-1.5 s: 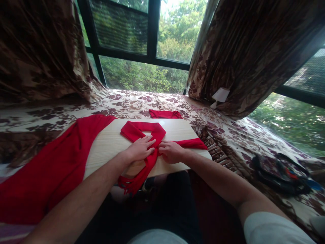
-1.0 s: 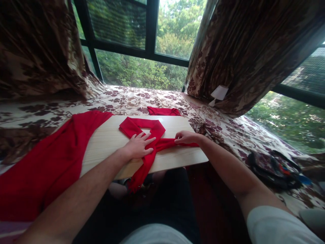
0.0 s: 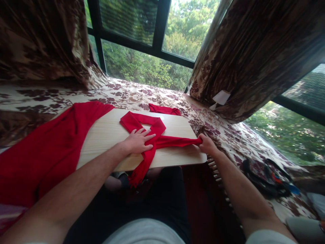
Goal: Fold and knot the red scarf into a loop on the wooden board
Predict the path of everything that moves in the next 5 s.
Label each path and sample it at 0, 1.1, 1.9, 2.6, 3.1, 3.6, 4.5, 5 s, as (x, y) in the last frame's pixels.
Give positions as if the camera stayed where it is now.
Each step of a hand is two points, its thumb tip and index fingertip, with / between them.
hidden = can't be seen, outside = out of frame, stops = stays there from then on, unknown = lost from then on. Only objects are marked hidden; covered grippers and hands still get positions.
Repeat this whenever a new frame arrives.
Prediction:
red fringed scarf: (156, 140) (157, 138) (154, 133) (153, 136) (151, 139) (148, 139) (140, 141) (139, 142)
left hand: (153, 146)/(155, 135) (152, 147)/(155, 135) (139, 135)/(138, 125) (138, 142)/(139, 139) unknown
right hand: (196, 143)/(198, 142) (200, 118)/(199, 114) (136, 141)/(127, 134) (174, 133)/(171, 129) (95, 164)/(98, 145) (106, 160)/(114, 147) (145, 138)/(140, 136) (146, 137)/(141, 135)

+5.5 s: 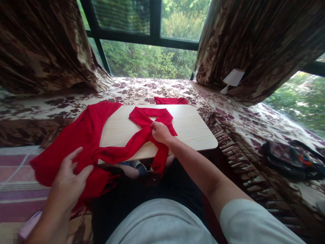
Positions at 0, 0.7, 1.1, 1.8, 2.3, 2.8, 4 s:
red fringed scarf: (148, 133) (148, 131) (157, 129) (157, 119) (153, 116) (152, 117) (157, 129)
left hand: (94, 163)/(85, 148) (113, 171)/(114, 166) (152, 152)/(153, 143) (158, 126)/(155, 124) (146, 125)/(144, 121) (156, 128)/(158, 123) (151, 126)/(150, 123)
right hand: (155, 129)/(150, 128) (155, 135)/(152, 131) (159, 121)/(158, 120) (161, 114)/(158, 113) (163, 107)/(161, 104) (160, 110)/(158, 107) (156, 112)/(156, 114)

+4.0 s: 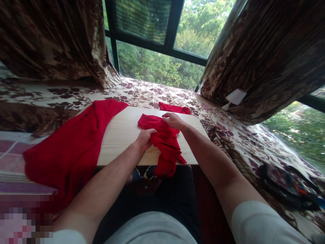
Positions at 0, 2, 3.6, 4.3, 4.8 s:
red fringed scarf: (162, 136) (165, 133) (165, 130) (168, 129) (164, 133)
left hand: (157, 132)/(156, 129) (157, 131)/(158, 126) (167, 137)/(167, 135) (160, 135)/(163, 130) (157, 132)/(159, 133)
right hand: (164, 119)/(162, 120) (177, 97)/(183, 89) (167, 116)/(167, 118) (176, 100)/(178, 87) (172, 134)/(173, 134)

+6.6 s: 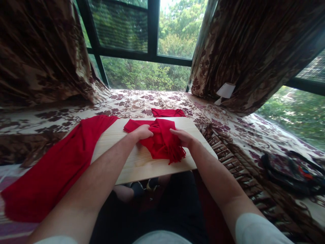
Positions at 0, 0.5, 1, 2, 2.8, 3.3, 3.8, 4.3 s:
red fringed scarf: (159, 138) (162, 136) (159, 137) (158, 141) (153, 135) (152, 136) (156, 137) (159, 140)
left hand: (152, 136)/(153, 134) (159, 143)/(159, 138) (152, 139)/(156, 136) (151, 133)/(150, 131) (151, 134)/(152, 134) (155, 134)/(157, 131) stops
right hand: (168, 130)/(167, 131) (166, 118)/(164, 115) (153, 115)/(152, 113) (152, 123)/(152, 128) (154, 142)/(153, 138) (153, 137)/(156, 135) (165, 143)/(161, 138) (180, 170)/(176, 166)

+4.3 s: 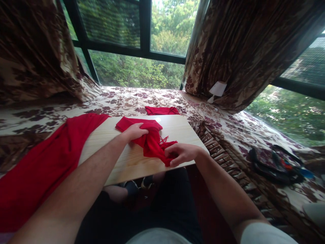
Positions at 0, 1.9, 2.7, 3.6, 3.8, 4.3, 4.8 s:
red fringed scarf: (151, 138) (148, 141) (148, 141) (148, 140) (149, 144) (152, 140) (154, 138)
left hand: (148, 132)/(149, 129) (145, 150)/(144, 152) (146, 151)/(155, 144) (147, 152)/(146, 143) (146, 140)/(143, 137) (151, 146)/(152, 131) (152, 141)/(150, 136)
right hand: (172, 168)/(169, 164) (161, 203)/(156, 196) (162, 183)/(160, 183) (148, 150)/(148, 146) (154, 131)/(155, 135) (151, 131)/(155, 129) (161, 119)/(160, 119)

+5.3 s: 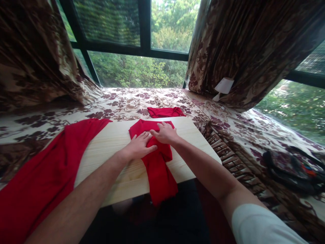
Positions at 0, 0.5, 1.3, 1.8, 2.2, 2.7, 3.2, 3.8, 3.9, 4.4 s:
left hand: (157, 146)/(154, 134) (155, 148)/(149, 135) (128, 151)/(124, 143) (126, 151)/(124, 146) (126, 151)/(125, 146) (125, 151)/(124, 146) (125, 151)/(125, 147) (125, 151)/(125, 145) (126, 151)/(126, 145) (155, 160)/(148, 142)
right hand: (152, 131)/(158, 125) (152, 138)/(162, 131) (177, 138)/(175, 133) (179, 138)/(177, 135) (178, 138)/(177, 135) (178, 138)/(176, 136) (178, 138)/(176, 137) (176, 140)/(173, 138) (173, 144)/(171, 144) (158, 160)/(157, 158)

